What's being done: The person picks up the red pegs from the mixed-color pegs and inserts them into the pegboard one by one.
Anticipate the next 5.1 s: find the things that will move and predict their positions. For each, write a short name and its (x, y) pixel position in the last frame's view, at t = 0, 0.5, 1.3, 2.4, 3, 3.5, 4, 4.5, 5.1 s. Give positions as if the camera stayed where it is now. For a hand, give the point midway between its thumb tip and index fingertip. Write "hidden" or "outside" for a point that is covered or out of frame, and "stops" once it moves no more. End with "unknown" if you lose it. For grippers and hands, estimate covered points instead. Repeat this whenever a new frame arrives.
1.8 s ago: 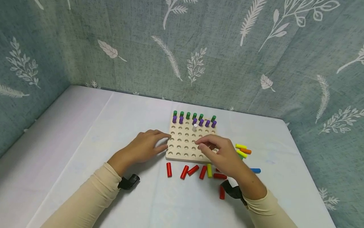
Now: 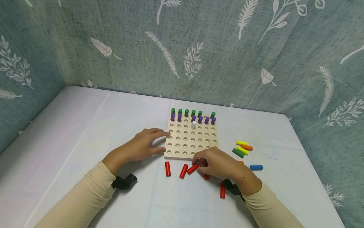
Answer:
red peg: (193, 169) (192, 168) (195, 163) (212, 149) (217, 151) stops
right hand: (190, 168) (190, 168) (193, 165) (209, 150) (214, 150) (216, 152) (217, 153) (214, 154) (212, 156)

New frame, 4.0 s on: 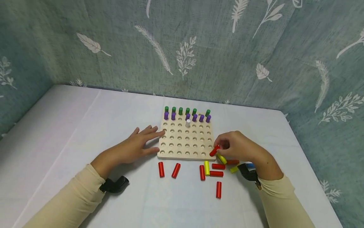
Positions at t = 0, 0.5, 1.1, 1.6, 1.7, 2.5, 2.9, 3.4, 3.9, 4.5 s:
right hand: (211, 151) (209, 152) (206, 154) (205, 154) (206, 154) (203, 146) (201, 145) (194, 149) (181, 157) (164, 155)

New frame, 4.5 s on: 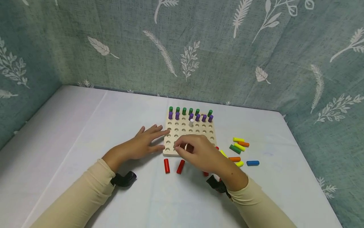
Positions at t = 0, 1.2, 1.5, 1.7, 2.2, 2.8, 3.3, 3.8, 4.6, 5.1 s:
red peg: (181, 167) (181, 167) (180, 168) (181, 167) (177, 166) (178, 159) (188, 148) (198, 144) (205, 145) (208, 148)
right hand: (170, 151) (173, 162) (174, 163) (175, 162) (175, 164) (177, 160) (185, 147) (195, 141) (201, 142) (204, 146)

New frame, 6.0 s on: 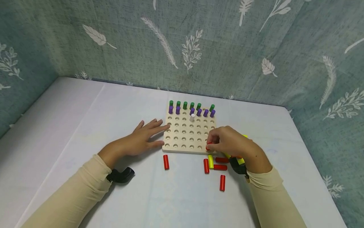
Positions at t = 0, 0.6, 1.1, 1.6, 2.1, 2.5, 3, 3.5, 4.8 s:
right hand: (202, 148) (200, 145) (194, 140) (183, 146) (187, 150) (201, 156) (211, 159) (218, 161) (213, 162)

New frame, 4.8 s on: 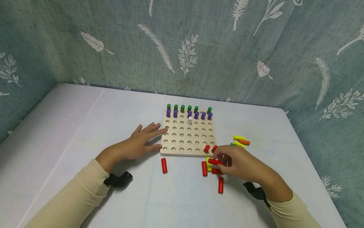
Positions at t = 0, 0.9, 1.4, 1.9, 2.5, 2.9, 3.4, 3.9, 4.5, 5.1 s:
red peg: (215, 162) (208, 157) (206, 156) (203, 153) (200, 145) (196, 145) (199, 147) stops
right hand: (211, 164) (203, 158) (202, 157) (199, 154) (196, 147) (194, 147) (195, 149) stops

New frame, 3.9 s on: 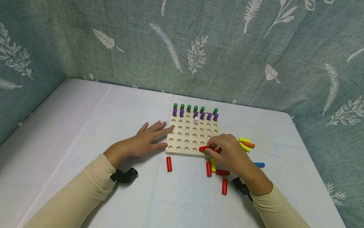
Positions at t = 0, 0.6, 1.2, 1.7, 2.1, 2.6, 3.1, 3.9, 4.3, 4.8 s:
right hand: (201, 150) (201, 150) (201, 149) (201, 148) (201, 148) (200, 148) (201, 148) (213, 161) (214, 168) (214, 172)

